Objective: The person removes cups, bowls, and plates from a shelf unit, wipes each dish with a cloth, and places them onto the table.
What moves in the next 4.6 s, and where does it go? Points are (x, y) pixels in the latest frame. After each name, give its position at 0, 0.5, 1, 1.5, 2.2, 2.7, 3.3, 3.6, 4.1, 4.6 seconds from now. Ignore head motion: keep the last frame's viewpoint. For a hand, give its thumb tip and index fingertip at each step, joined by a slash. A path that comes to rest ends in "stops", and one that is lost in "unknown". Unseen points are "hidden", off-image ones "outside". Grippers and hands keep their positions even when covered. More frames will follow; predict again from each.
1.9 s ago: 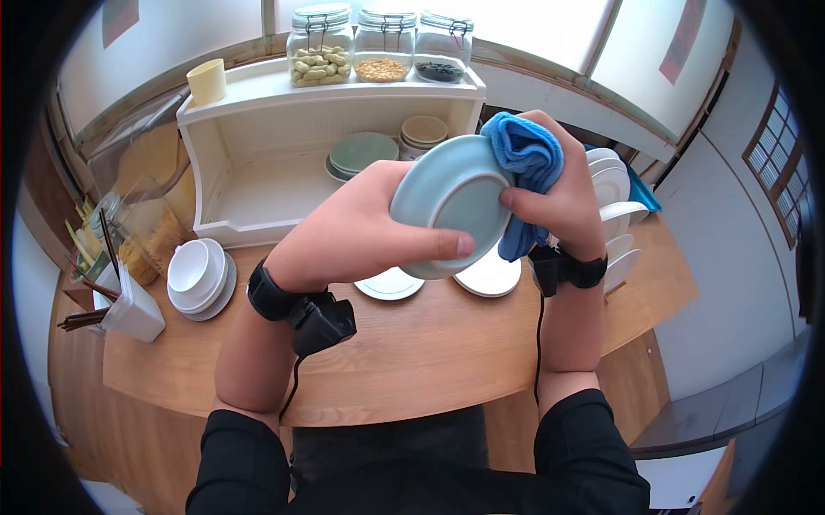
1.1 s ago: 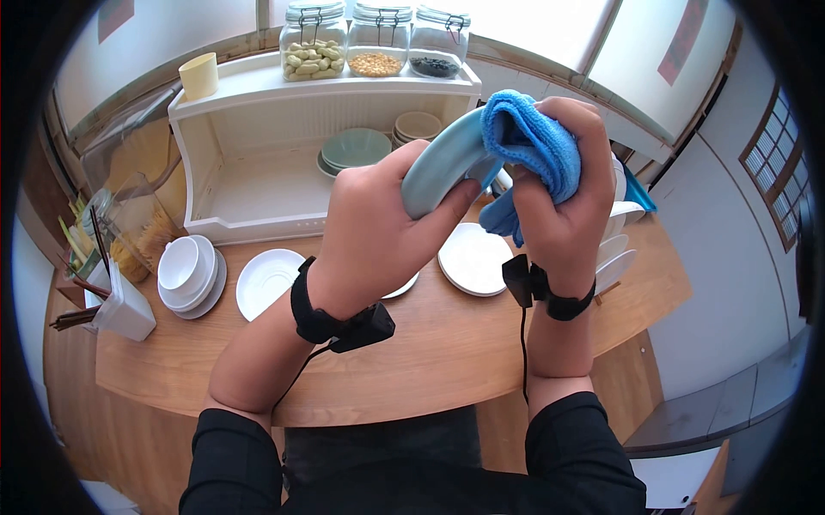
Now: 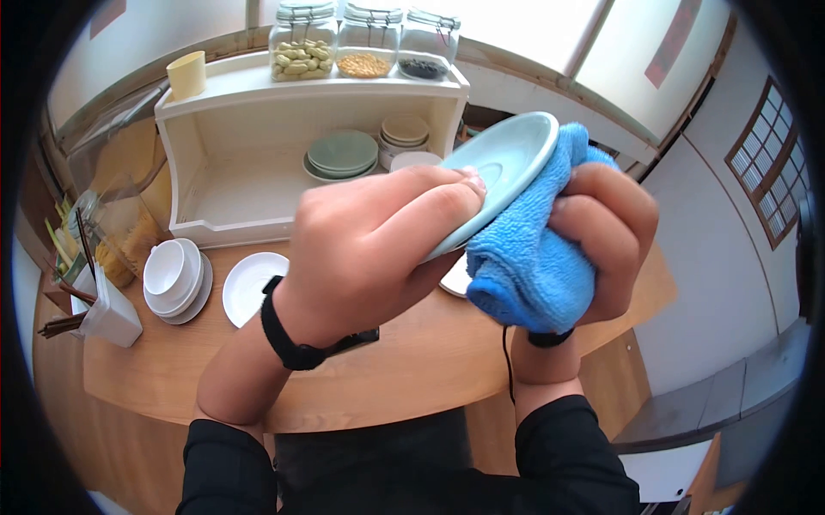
light blue saucer: (492, 178) (512, 227) (498, 223) (373, 125) (438, 180) (426, 182) (434, 150) (462, 192) (440, 168) (437, 123)
blue cloth: (535, 245) (602, 222) (589, 188) (461, 240) (471, 251) (493, 238) (544, 184) (550, 123) (457, 180) (490, 154)
left hand: (470, 225)/(477, 200) (484, 256)/(496, 219) (484, 240)/(497, 223) (289, 87)/(333, 71) (380, 109)/(443, 147) (384, 110)/(432, 158) (438, 181)/(423, 131) (445, 217)/(458, 211) (463, 188)/(316, 42) (448, 157)/(381, 101)
right hand: (488, 218)/(556, 190) (562, 205)/(588, 177) (571, 182)/(585, 149) (448, 241)/(476, 216) (455, 260)/(469, 240) (468, 259)/(488, 229) (541, 177)/(544, 142) (560, 141)/(523, 118) (459, 166)/(445, 154) (491, 140)/(481, 119)

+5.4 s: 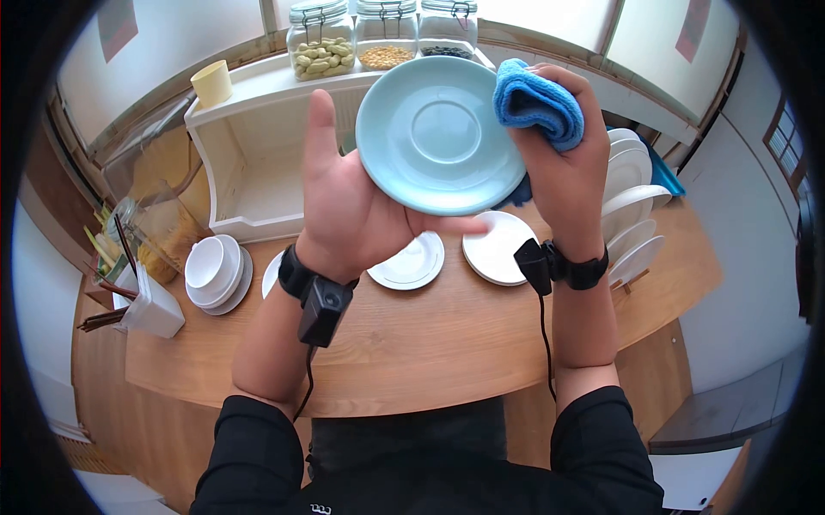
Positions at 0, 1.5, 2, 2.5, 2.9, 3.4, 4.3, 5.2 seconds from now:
light blue saucer: (445, 134) (439, 160) (444, 170) (458, 166) (440, 169) (441, 185) (454, 201) (466, 193)
blue cloth: (536, 113) (482, 152) (492, 153) (510, 163) (450, 211) (428, 239) (473, 162) (496, 169)
left hand: (321, 94)/(442, 92) (371, 98)/(474, 116) (380, 100)/(483, 124) (419, 133)/(465, 86) (384, 108)/(474, 111) (386, 99)/(493, 139) (416, 165)/(440, 150) (420, 158)/(446, 90)
right hand: (509, 119)/(526, 75) (486, 157)/(482, 112) (480, 156)/(487, 117) (468, 159)/(498, 115) (432, 226)/(432, 191) (438, 259)/(414, 235) (465, 161)/(458, 126) (449, 171)/(470, 131)

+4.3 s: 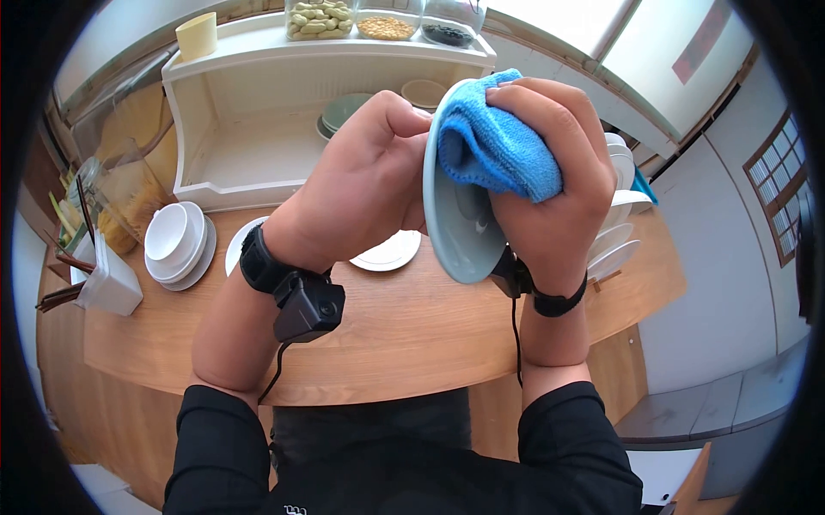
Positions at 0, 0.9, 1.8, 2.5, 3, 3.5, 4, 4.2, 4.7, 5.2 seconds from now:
light blue saucer: (464, 180) (487, 173) (465, 160) (468, 168) (493, 180) (435, 151) (464, 160) (437, 152) (449, 153) (469, 153)
blue cloth: (496, 142) (526, 152) (500, 196) (509, 180) (529, 119) (457, 212) (511, 138) (455, 209) (486, 132) (501, 102)
left hand: (431, 135)/(454, 125) (454, 125)/(473, 62) (444, 90)/(500, 85) (436, 111)/(481, 98) (471, 124)/(495, 109) (390, 85)/(469, 93) (432, 103)/(456, 86) (380, 84)/(465, 108) (424, 104)/(456, 89) (437, 101)/(470, 90)
right hand: (484, 139)/(491, 100) (471, 147)/(506, 108) (452, 191)/(485, 158) (462, 175)/(498, 146) (487, 124)/(518, 89) (426, 237)/(437, 203) (477, 139)/(503, 94) (424, 234)/(437, 197) (458, 144)/(473, 97) (472, 125)/(484, 83)

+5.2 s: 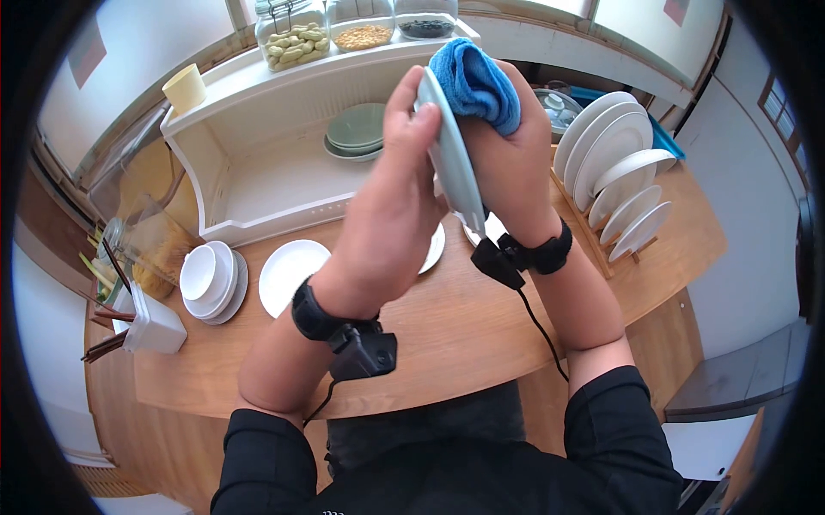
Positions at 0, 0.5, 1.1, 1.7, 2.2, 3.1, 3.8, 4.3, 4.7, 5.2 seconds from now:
light blue saucer: (451, 149) (392, 138) (393, 137) (398, 160) (333, 129) (378, 168) (412, 290) (304, 169) (492, 261) (349, 155)
blue cloth: (476, 88) (416, 205) (407, 213) (409, 162) (446, 170) (423, 269) (691, 160) (419, 352) (577, 209) (429, 338)
left hand: (399, 106)/(441, 83) (300, 96)/(400, 85) (321, 81)/(410, 54) (344, 76)/(418, 57) (214, 102)/(309, 31) (191, 98)/(401, 30) (476, 416)/(471, 5) (218, 106)/(256, 12) (500, 437)/(464, 78) (246, 254)/(363, 18)
right hand: (452, 118)/(452, 73) (414, 214)/(396, 194) (409, 238)/(381, 202) (433, 170)/(410, 121) (451, 191)/(428, 152) (381, 256)/(352, 184) (568, 163)/(616, 101) (401, 358)/(394, 322) (527, 172)/(597, 99) (413, 338)/(408, 311)

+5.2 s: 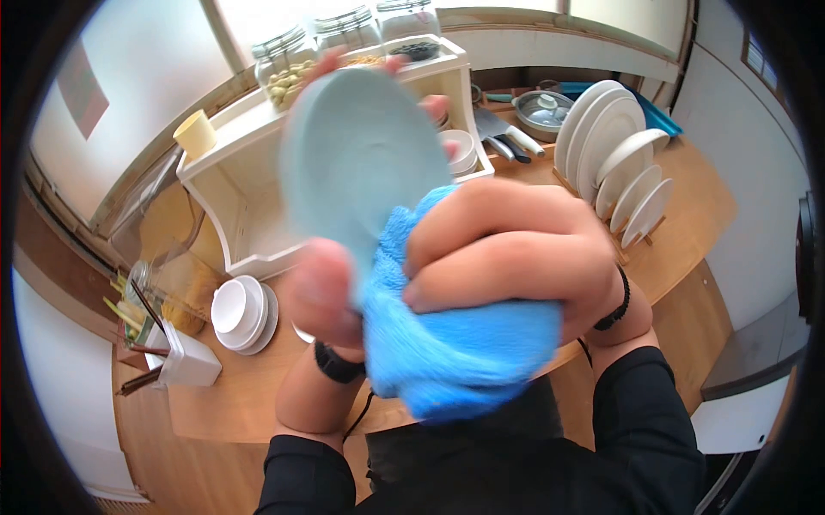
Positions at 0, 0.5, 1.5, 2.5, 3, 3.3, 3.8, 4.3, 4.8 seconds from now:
light blue saucer: (367, 178) (436, 242) (381, 190) (439, 198) (416, 180) (312, 257) (308, 399) (304, 385) (304, 379)
blue cloth: (451, 322) (548, 214) (438, 296) (506, 212) (505, 310) (625, 249) (709, 293) (686, 258) (669, 227)
left hand: (304, 252)/(359, 61) (278, 433)/(429, 57) (230, 142)/(357, 82) (323, 131)/(446, 95) (313, 135)/(393, 105) (209, 253)/(293, 168) (269, 409)/(269, 364) (279, 404)/(270, 375) (288, 398)/(264, 380)
right hand: (438, 326)/(431, 299) (474, 195)/(498, 143) (413, 313)/(411, 270) (488, 230)/(485, 191) (508, 335)/(493, 295) (607, 308)/(603, 235) (678, 344)/(692, 247) (665, 304)/(673, 218) (666, 246)/(657, 200)

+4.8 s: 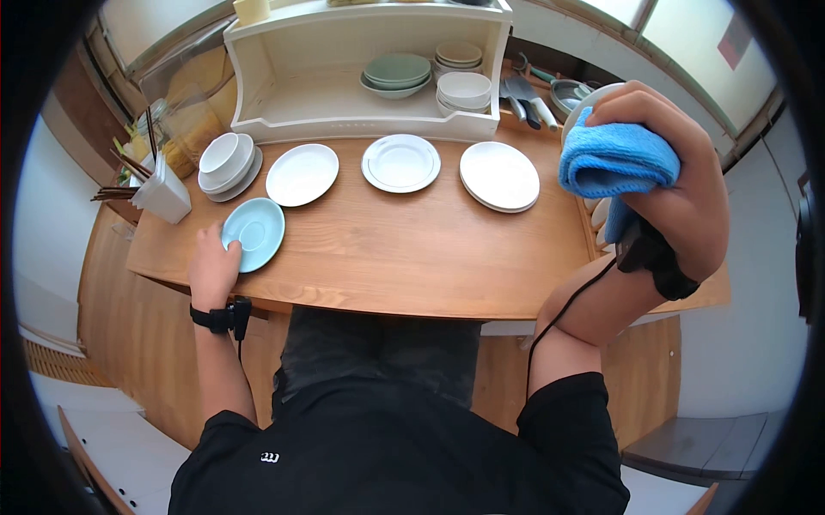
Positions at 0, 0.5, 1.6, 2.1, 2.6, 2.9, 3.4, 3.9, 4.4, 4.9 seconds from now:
blue cloth: (616, 161) (608, 183) (561, 148) (596, 37) (463, 27) (523, 12) (508, 50) (549, 22) (640, 39) (652, 27)
small white plate: (499, 174) (499, 174) (504, 178) outside outside outside outside (515, 23) (551, 53) (550, 75)
left hand: (231, 244)/(219, 223) (452, 272)/(482, 217) (516, 221)/(539, 154) outside outside outside outside (473, 57)/outside (504, 95)/(556, 12) (517, 114)/(560, 21)
right hand: (610, 182)/(606, 127) (604, 203)/(600, 145) (561, 177)/(546, 113) (567, 32)/outside (432, 50)/outside (469, 26)/outside (465, 55)/(512, 12) (509, 21)/outside (578, 34)/(654, 20) (577, 53)/(682, 31)

